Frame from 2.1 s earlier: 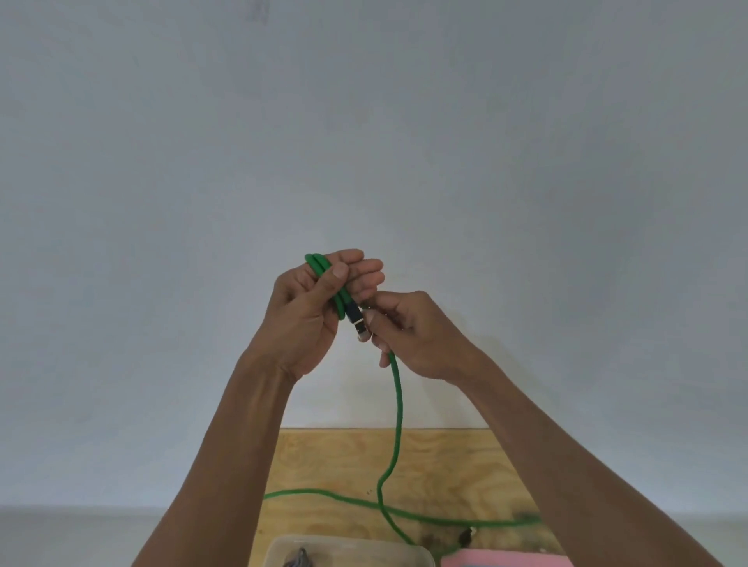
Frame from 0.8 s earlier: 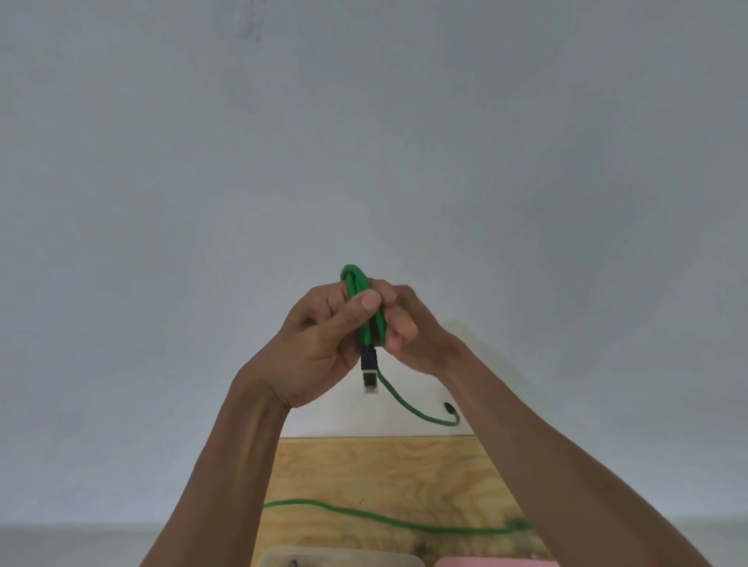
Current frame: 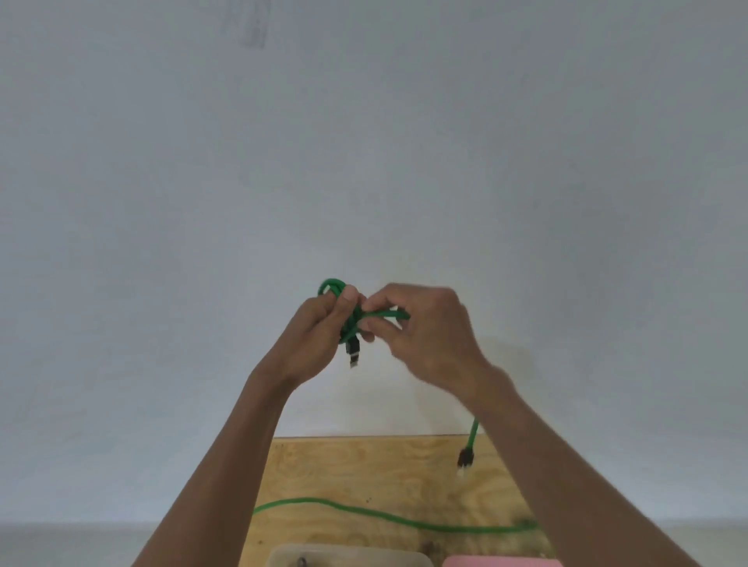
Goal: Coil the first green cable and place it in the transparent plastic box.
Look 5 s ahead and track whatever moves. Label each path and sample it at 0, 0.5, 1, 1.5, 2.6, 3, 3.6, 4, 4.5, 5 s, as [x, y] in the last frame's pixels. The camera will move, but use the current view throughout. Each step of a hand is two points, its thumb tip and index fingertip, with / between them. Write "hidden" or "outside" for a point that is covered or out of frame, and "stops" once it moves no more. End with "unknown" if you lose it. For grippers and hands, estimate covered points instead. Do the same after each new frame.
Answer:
green cable with black plugs: [345, 309] [371, 352] [374, 314] [341, 287] [383, 311] [372, 314] [361, 302] [351, 311] [348, 317] [349, 325]
left hand: [354, 285]/[374, 324] [368, 307]/[403, 361] [387, 289]/[404, 318] [358, 281]/[366, 284] [374, 271]/[374, 337] [354, 260]/[360, 323] [329, 256]/[345, 308] [315, 263]/[336, 315] [318, 272]/[326, 325] [324, 277]/[347, 300]
right hand: [365, 321]/[364, 311] [366, 310]/[366, 293] [380, 336]/[384, 356] [371, 358]/[362, 345] [392, 277]/[373, 293] [382, 281]/[367, 288] [372, 274]/[364, 271] [360, 275]/[354, 274] [360, 301]/[337, 309] [354, 358]/[337, 313]

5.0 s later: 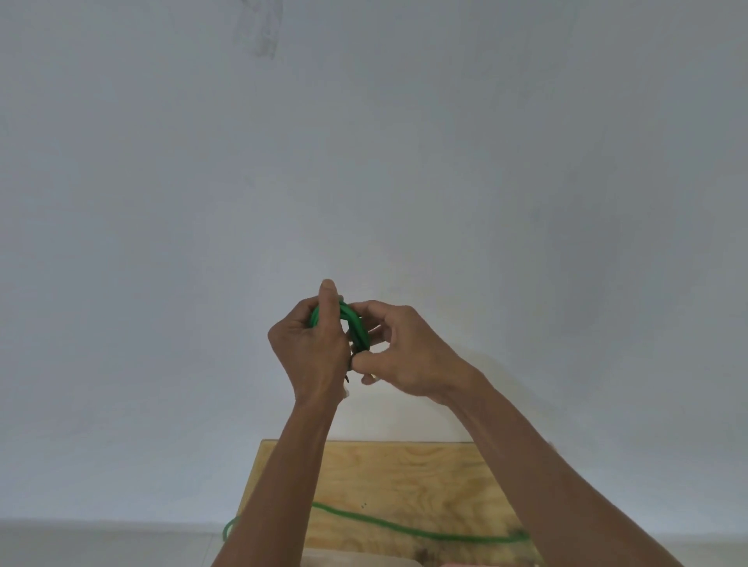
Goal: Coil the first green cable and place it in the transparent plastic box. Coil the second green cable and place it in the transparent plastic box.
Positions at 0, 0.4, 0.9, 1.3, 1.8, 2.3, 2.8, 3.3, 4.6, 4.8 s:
green cable with black plugs: [349, 327] [344, 333] [348, 337] [353, 370] [332, 430] [324, 553] outside stops
left hand: [327, 279]/[348, 303] [326, 287]/[349, 314] [333, 288]/[342, 332] [324, 314]/[355, 352] [307, 388]/[334, 397] [301, 503]/[316, 510] outside/[279, 548] outside/[279, 552] [310, 511]/[309, 490] [343, 505]/[347, 489]
right hand: [354, 361]/[338, 316] [356, 336]/[347, 317] [350, 334]/[347, 314] [354, 374]/[360, 344] [335, 427]/[344, 403] [331, 550]/[339, 524] outside outside [406, 512]/[405, 501] [442, 506]/[438, 499]

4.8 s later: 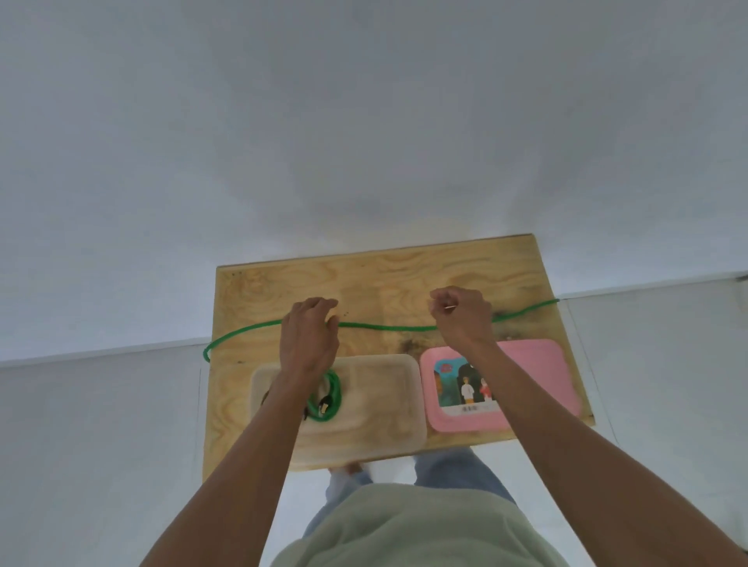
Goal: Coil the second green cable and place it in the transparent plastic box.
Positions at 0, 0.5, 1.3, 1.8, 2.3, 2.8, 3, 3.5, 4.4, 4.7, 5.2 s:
green cable with black plugs: [376, 327] [400, 328] [360, 155] [297, 157] [270, 105] [246, 90] [230, 86] [328, 189] [310, 108] [325, 105] outside
left hand: [333, 317]/[334, 301] [368, 319]/[371, 314] [285, 218]/[291, 232] [178, 117]/[227, 137] [282, 117]/[345, 161] [351, 147]/[361, 118] [345, 114]/[363, 65] outside outside [221, 14]/[259, 17] outside/[430, 11]
right hand: [437, 305]/[431, 299] [446, 325]/[432, 319] [381, 160]/[382, 171] [290, 286]/[288, 267] [302, 168]/[306, 171] [226, 27]/outside [247, 15]/[212, 32] [279, 72]/[280, 118] [294, 95]/[259, 83] [333, 102]/[273, 49] outside

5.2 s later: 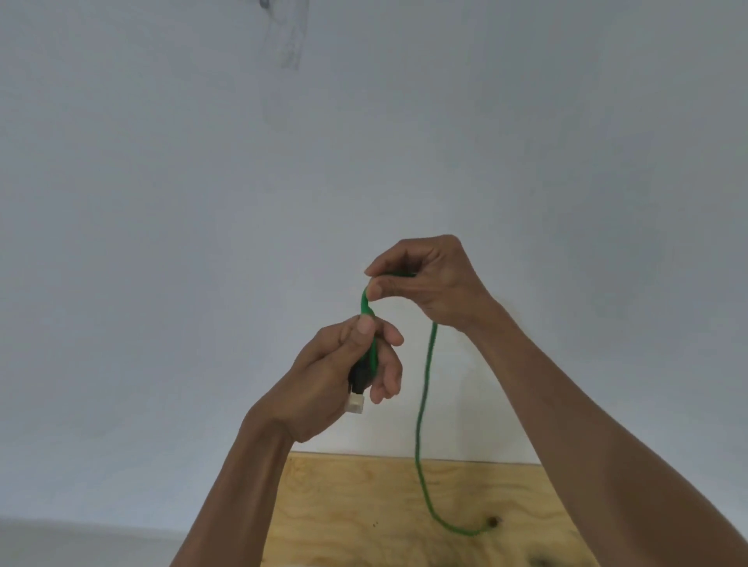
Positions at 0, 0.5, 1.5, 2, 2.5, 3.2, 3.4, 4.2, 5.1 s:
green cable with black plugs: [370, 321] [359, 279] [400, 357] [385, 311] [384, 305] [408, 364] [416, 358] [376, 328] [393, 326]
left hand: [370, 317]/[399, 346] [374, 264]/[388, 260] [394, 315]/[424, 359] [398, 285]/[415, 298] [397, 283]/[411, 298] [411, 315]/[441, 362] [424, 318]/[448, 358] [389, 299]/[401, 346] [426, 302]/[412, 355]
right hand: [370, 291]/[369, 271] [358, 334]/[355, 360] [386, 301]/[394, 284] [393, 351]/[386, 375] [395, 366]/[386, 350] [411, 321]/[409, 303] [411, 304]/[403, 306] [401, 340]/[388, 331] [403, 297]/[396, 307]

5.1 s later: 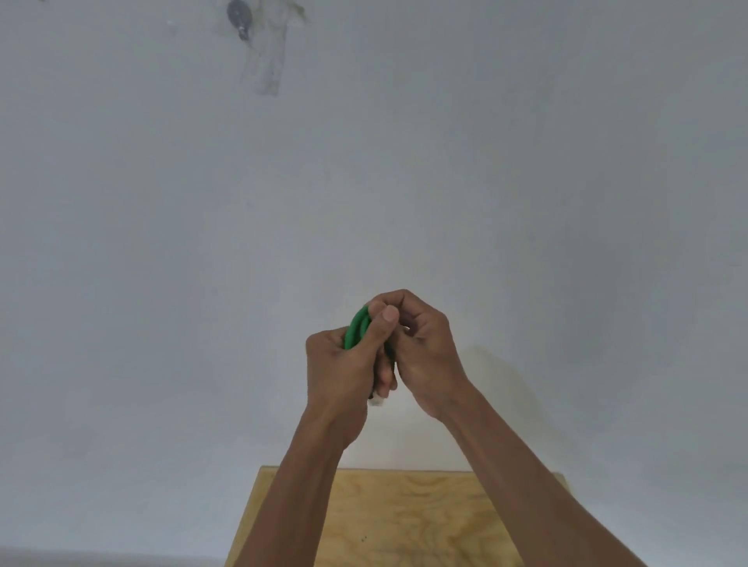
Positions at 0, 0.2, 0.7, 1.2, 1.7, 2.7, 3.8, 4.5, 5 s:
green cable with black plugs: [367, 337] [368, 340] [349, 337] [337, 331] [353, 339] [352, 368] [312, 437] outside outside
left hand: [397, 313]/[385, 364] [379, 303]/[373, 344] [315, 295]/[340, 338] [310, 293]/[343, 317] [333, 301]/[351, 339] [359, 335]/[358, 352] [289, 397]/[316, 413] outside/[292, 557] outside
right hand: [377, 309]/[370, 319] [378, 304]/[371, 314] [371, 314]/[357, 302] [348, 335]/[352, 318] [355, 338]/[355, 323] [359, 360]/[359, 337] [332, 430]/[330, 410] outside outside

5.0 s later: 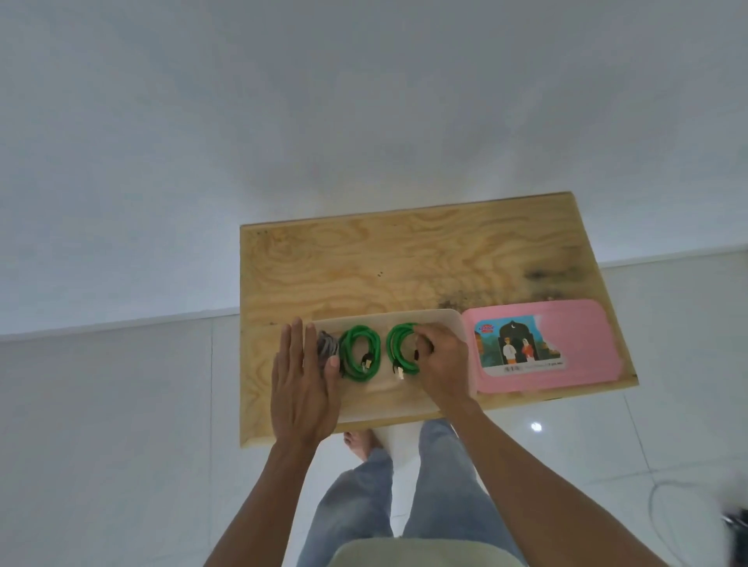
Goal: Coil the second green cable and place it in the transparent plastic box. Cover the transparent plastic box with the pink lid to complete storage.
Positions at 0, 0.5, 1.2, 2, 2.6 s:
left hand: [329, 358]/[304, 327] [328, 358]/[305, 329] [332, 352]/[308, 323] [527, 314]/[497, 293] [532, 341]/[480, 314]
right hand: [421, 339]/[415, 330] [410, 339]/[410, 328] [420, 331]/[426, 310] [612, 305]/[614, 282] [586, 339]/[603, 303]

